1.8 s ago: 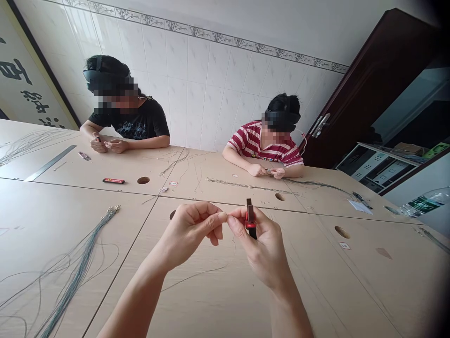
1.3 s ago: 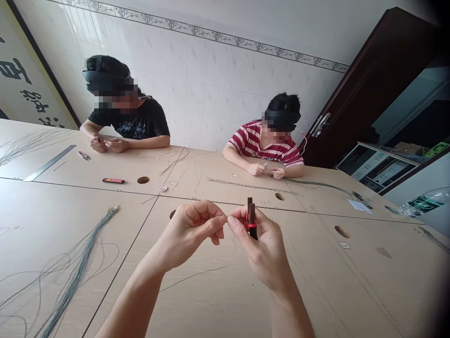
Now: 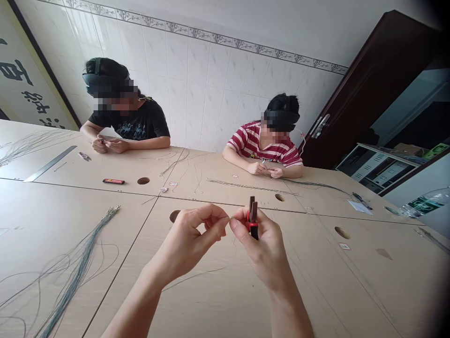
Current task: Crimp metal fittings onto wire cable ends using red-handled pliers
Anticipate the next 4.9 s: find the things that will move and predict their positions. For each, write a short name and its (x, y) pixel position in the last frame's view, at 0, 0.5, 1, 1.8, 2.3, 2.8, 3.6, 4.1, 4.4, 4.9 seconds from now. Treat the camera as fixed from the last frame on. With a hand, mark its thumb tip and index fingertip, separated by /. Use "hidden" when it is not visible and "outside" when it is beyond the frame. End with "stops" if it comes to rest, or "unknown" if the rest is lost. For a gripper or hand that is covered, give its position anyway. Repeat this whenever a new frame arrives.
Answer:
red-handled pliers: (253, 223) (252, 223) (250, 222) (251, 219) (250, 220) (247, 226) (239, 234) (244, 227) stops
thin wire cable: (230, 219) (228, 221) (227, 216) (227, 216) (226, 216) (226, 226) (219, 232) (219, 223) stops
left hand: (226, 220)/(227, 230) (222, 223)/(223, 234) (225, 217)/(223, 231) (222, 216)/(221, 229) (222, 217)/(221, 229) (218, 229)/(217, 239) (210, 233)/(209, 244) (214, 222)/(212, 234) stops
right hand: (232, 220)/(234, 229) (230, 222)/(234, 232) (229, 219)/(229, 224) (229, 216)/(228, 225) (229, 216)/(230, 226) (227, 229)/(232, 235) (219, 241)/(222, 238) (221, 228)/(221, 226) (220, 225)/(225, 236) (222, 227)/(228, 237)

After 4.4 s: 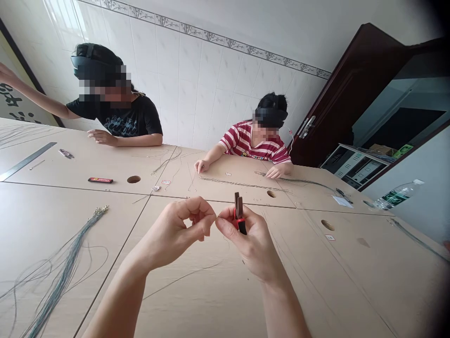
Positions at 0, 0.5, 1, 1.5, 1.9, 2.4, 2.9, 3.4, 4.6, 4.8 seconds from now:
left hand: (210, 218)/(210, 228) (209, 219)/(210, 229) (209, 215)/(207, 226) (211, 218)/(210, 228) (209, 217)/(209, 228) (220, 218)/(217, 225) (209, 218)/(214, 228) (211, 219)/(212, 233) stops

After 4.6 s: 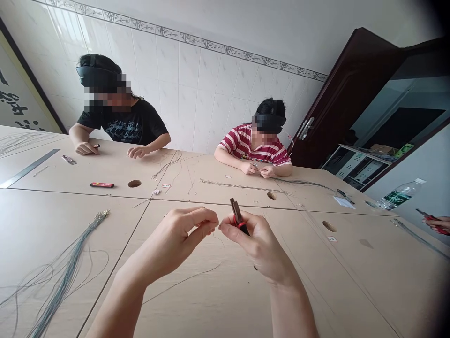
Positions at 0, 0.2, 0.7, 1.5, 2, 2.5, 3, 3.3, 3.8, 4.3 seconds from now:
small brass fitting: (219, 226) (218, 227) (217, 226) (212, 218) (212, 217) (214, 219) (217, 222) stops
left hand: (212, 223)/(213, 234) (211, 223)/(212, 234) (210, 224)/(210, 234) (206, 216)/(206, 228) (206, 216)/(205, 228) (208, 218)/(207, 230) (210, 220)/(210, 232) stops

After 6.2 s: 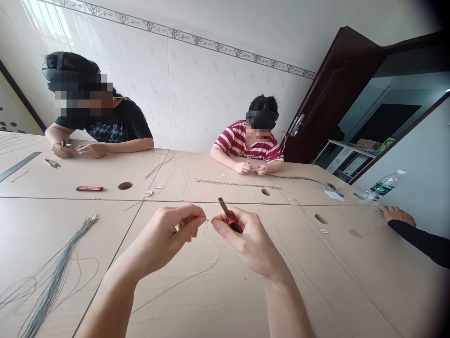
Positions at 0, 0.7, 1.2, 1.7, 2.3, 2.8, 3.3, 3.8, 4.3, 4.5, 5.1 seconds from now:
left hand: (202, 220)/(201, 232) (204, 221)/(203, 232) (203, 221)/(205, 232) (203, 222)/(206, 232) (203, 222)/(206, 233) (209, 220)/(211, 229) (205, 221)/(210, 225) (207, 218)/(208, 231) (204, 221)/(205, 234) stops

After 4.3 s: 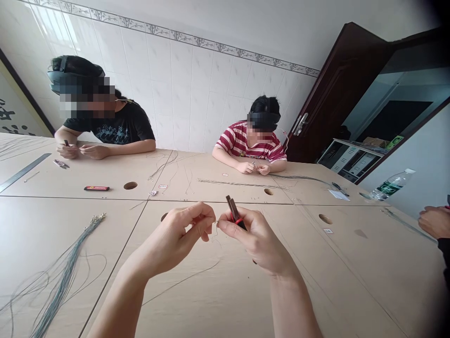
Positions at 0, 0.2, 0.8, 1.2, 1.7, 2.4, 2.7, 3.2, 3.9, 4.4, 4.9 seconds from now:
red-handled pliers: (238, 219) (239, 217) (235, 217) (236, 218) (238, 215) (237, 215) (238, 215) (237, 216) (235, 217) (240, 213) (242, 211)
thin wire cable: (217, 223) (215, 221) (213, 219) (213, 215) (214, 213) (214, 214) (215, 216) (213, 216) (213, 212) (220, 209) (223, 209)
left hand: (207, 219)/(208, 231) (207, 218)/(207, 231) (208, 217)/(207, 229) (209, 212)/(207, 224) (209, 212)/(207, 223) (209, 213)/(208, 223) (210, 214)/(209, 225) (209, 212)/(207, 225) (207, 212)/(207, 219) (210, 215)/(217, 222) (215, 221)/(224, 222)
right hand: (220, 221)/(225, 234) (220, 216)/(223, 229) (216, 219)/(220, 229) (215, 217)/(218, 226) (216, 212)/(219, 223) (215, 215)/(221, 225) (217, 216)/(221, 226) (215, 218)/(218, 225) (215, 214)/(211, 213) (222, 207)/(221, 219) (226, 205)/(224, 214)

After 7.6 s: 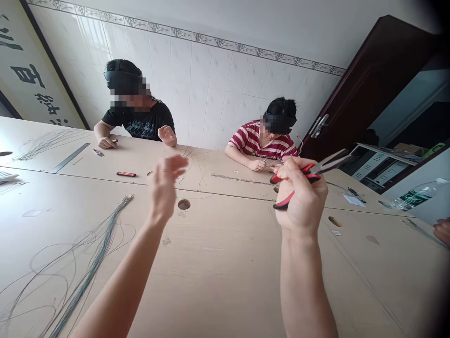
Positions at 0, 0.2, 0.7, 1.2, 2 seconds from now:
red-handled pliers: (309, 174) (311, 153) (246, 179) (227, 202) (251, 191)
left hand: (157, 158)/(177, 159) (222, 193)/(231, 204) (241, 290)/outside unknown
right hand: (289, 160)/(288, 169) (288, 141)/(288, 151) (235, 169)/(236, 177) (219, 190)/(218, 198) (238, 180)/(237, 191)

